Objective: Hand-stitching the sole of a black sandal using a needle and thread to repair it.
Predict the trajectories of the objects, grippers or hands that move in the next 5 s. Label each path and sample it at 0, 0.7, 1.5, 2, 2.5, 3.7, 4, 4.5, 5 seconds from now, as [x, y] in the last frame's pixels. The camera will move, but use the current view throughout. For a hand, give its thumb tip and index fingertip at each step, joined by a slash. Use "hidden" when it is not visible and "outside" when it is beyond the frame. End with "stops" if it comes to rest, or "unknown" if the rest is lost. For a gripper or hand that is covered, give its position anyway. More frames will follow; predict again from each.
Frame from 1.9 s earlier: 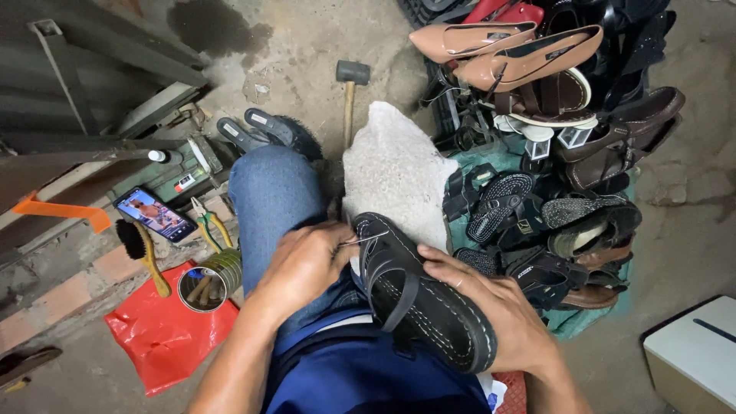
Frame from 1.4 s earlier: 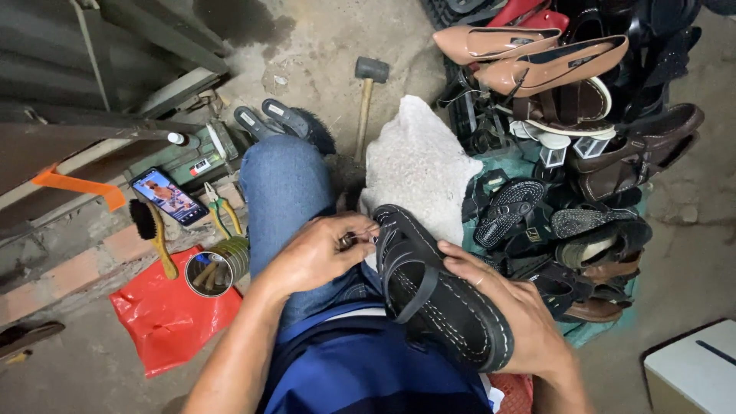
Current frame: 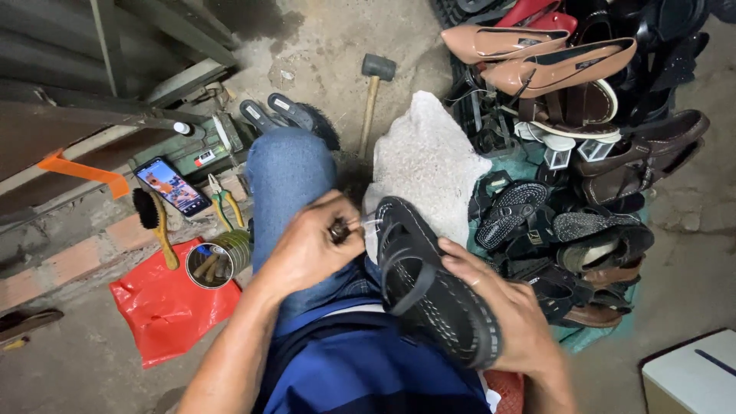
black sandal with white stitching: [435, 285] [357, 271] [377, 270] [425, 249] [391, 232] [437, 248] [461, 234] [462, 243] [470, 229]
stitching awl: [343, 230] [318, 226] [146, 204] [135, 174] [136, 177] [251, 211] [302, 225] hidden hidden
white thread: [371, 225] [419, 236] [354, 211] stops
left hand: [355, 236]/[354, 237] [323, 237]/[332, 224] [168, 218]/[167, 208] [171, 185]/[137, 166] [145, 183]/[143, 167] [229, 241]/[244, 214] [302, 243]/[305, 219] [350, 275]/[376, 238] [375, 236]/[389, 213]
right hand: [435, 341]/[450, 260] [485, 253]/[492, 261] [402, 286]/[396, 265] [440, 283]/[463, 245] [385, 261]/[430, 234] [431, 288]/[471, 229] [487, 283]/[495, 235] [459, 287]/[493, 220] [482, 266]/[503, 207]

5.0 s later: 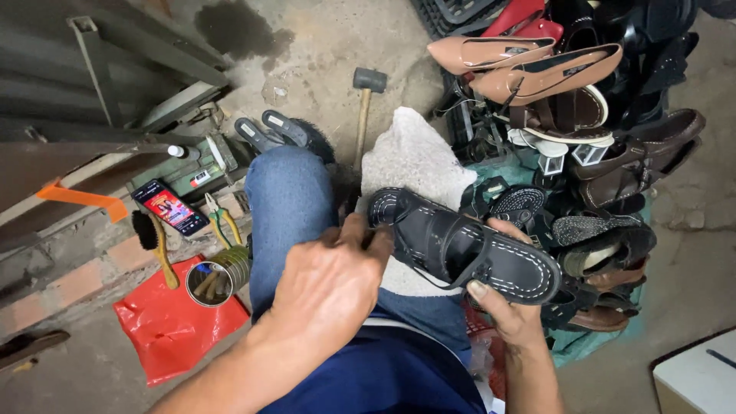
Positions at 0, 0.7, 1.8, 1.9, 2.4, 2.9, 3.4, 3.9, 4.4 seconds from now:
black sandal with white stitching: [460, 246] [466, 243] [374, 260] [373, 254] [373, 244] [343, 269] [339, 274] [339, 277] [349, 279]
stitching awl: hidden [383, 230] hidden hidden hidden [305, 227] [310, 230] [314, 238] [312, 242]
white thread: [348, 227] [348, 227] [348, 227] [348, 227] [348, 227] [348, 227] [356, 226] [400, 228] [373, 253]
left hand: [363, 257]/[377, 233] [374, 250]/[381, 239] [309, 238]/[316, 228] [303, 236]/[311, 226] [306, 235]/[318, 213] [302, 238]/[308, 219] [312, 244]/[320, 213] [322, 238]/[324, 213] [328, 242]/[327, 211]
right hand: [473, 284]/[493, 222] [479, 280]/[496, 216] [352, 316]/[359, 256] [337, 322]/[346, 259] [338, 315]/[333, 256] [409, 305]/[404, 282] [371, 233]/[375, 217] [471, 218]/[491, 224] [383, 272]/[380, 270]

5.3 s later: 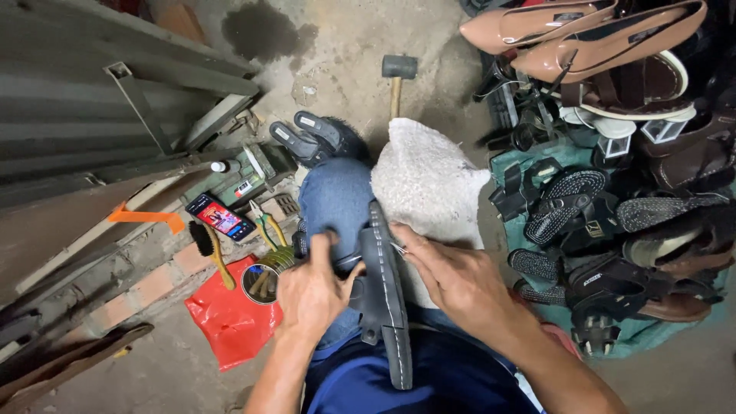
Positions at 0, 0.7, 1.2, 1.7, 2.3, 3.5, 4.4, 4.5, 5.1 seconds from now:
black sandal with white stitching: [385, 293] [376, 293] [378, 296] [410, 278] [395, 289] [408, 291] [373, 298] [373, 298] [414, 281]
stitching awl: [345, 262] [306, 285] [344, 286] [340, 289] [358, 253] [386, 234] [325, 281] [333, 283] [307, 255]
white thread: [398, 246] [330, 260] [326, 273] [326, 273] [326, 273] [393, 237] [476, 228] [517, 222] [433, 231]
left hand: [361, 270]/[333, 244] [322, 281]/[317, 290] [345, 285]/[350, 268] [356, 283]/[355, 288] [371, 255]/[356, 275] [384, 235]/[385, 227] [345, 268]/[347, 277] [353, 269]/[358, 274] [322, 275]/[317, 253]
right hand: [413, 257]/[394, 225] [438, 354]/[445, 360] [418, 340]/[395, 329] [435, 336]/[448, 296] [410, 336]/[420, 275] [428, 338]/[441, 278] [538, 241]/[551, 265] [593, 202]/[604, 252] [435, 315]/[468, 265]

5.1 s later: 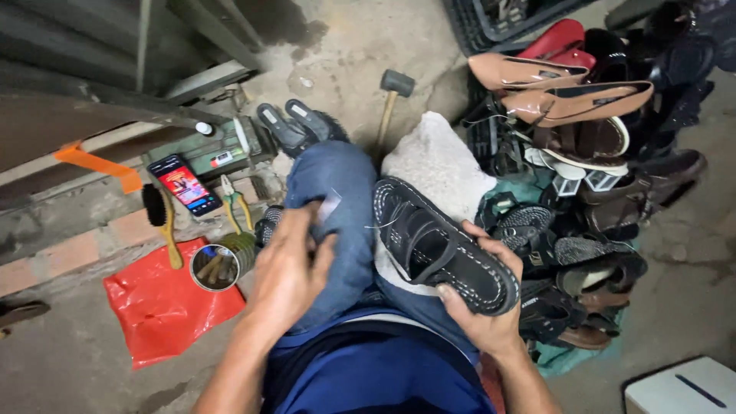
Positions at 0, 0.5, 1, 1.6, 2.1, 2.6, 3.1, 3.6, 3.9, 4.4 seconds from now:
black sandal with white stitching: [443, 246] [460, 246] [463, 246] [463, 245] [419, 263] [403, 263] [380, 280] [386, 280] [389, 279] [377, 282]
stitching awl: [320, 219] [387, 252] [393, 250] [397, 249] [351, 239] [344, 231] [353, 235] [361, 239] [366, 242] [294, 265]
white thread: [389, 221] [389, 221] [389, 221] [389, 221] [389, 221] [389, 221] [414, 231] [413, 238] [427, 233] [359, 238]
left hand: [333, 240]/[329, 219] [385, 286]/[401, 249] [392, 273]/[406, 238] [396, 267]/[408, 236] [362, 237]/[369, 230] [363, 225]/[370, 225] [360, 244]/[361, 242] [376, 241]/[361, 246] [377, 244]/[361, 246] [325, 267]/[289, 277]
right hand: [442, 289]/[482, 244] [477, 290]/[509, 240] [483, 290]/[509, 238] [484, 291]/[512, 238] [410, 312]/[431, 256] [393, 317]/[399, 270] [425, 244]/[426, 235] [416, 250]/[411, 234] [432, 249]/[424, 222] [423, 250]/[419, 225]

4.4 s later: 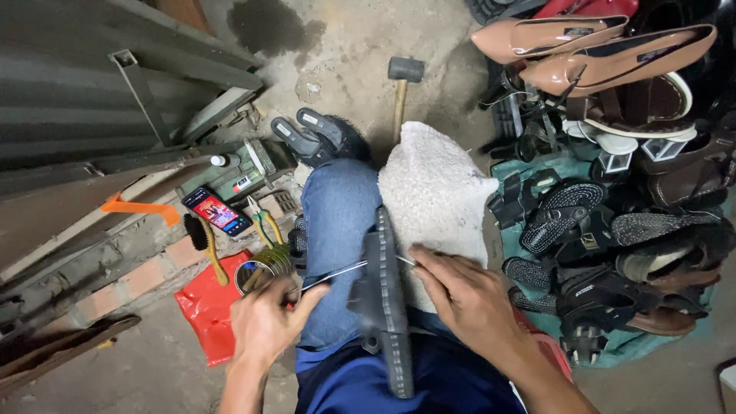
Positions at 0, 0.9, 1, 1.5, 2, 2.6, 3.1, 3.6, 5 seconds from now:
black sandal with white stitching: [386, 299] [385, 304] [386, 304] [402, 298] [391, 299] [391, 299] [391, 299] [391, 299] [459, 263]
stitching awl: [301, 291] [310, 291] [317, 292] [347, 277] [336, 289] [338, 299] [338, 299] [336, 303] [389, 299]
white thread: [351, 268] [350, 269] [350, 269] [370, 265] [375, 267] [360, 280] [362, 278] [439, 288] hidden
left hand: [330, 292]/[300, 301] [331, 287]/[333, 292] [341, 285]/[343, 276] [362, 282]/[362, 285] [345, 289]/[334, 303] [352, 303]/[345, 317] [359, 301]/[350, 313] [347, 302]/[351, 308] [392, 318]/[404, 281]
right hand: [419, 274]/[411, 249] [384, 400]/[394, 311] [397, 387]/[408, 309] [416, 378]/[433, 286] [522, 291]/[517, 309] [416, 282]/[413, 263] [449, 315]/[439, 307] [449, 333]/[452, 312] [485, 315]/[505, 249]

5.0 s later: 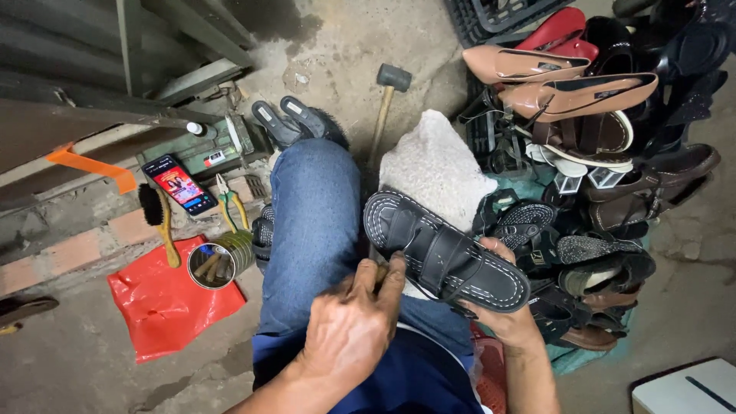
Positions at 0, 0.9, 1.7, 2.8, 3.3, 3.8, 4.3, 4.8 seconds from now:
black sandal with white stitching: [443, 251] [446, 256] [390, 271] [383, 275] [379, 273] [385, 269] [385, 269] [399, 249]
stitching awl: [382, 271] hidden [330, 243] [343, 257] [314, 256] [304, 267] [334, 246] [346, 239]
white thread: hidden hidden hidden [399, 244] [393, 246] [348, 245] [359, 238] [367, 232]
left hand: [382, 291]/[399, 254] [380, 276]/[392, 246] [351, 247]/[365, 235] [370, 292]/[343, 256] [355, 289]/[302, 244] [321, 269]/[312, 273] [347, 250]/[345, 231] [359, 235]/[351, 226]
right hand: [462, 302]/[484, 241] [461, 303]/[471, 241] [381, 329]/[406, 261] [418, 265]/[407, 246] [410, 259]/[411, 231] [437, 302]/[419, 301] [412, 364]/[436, 338] [422, 317]/[396, 272]

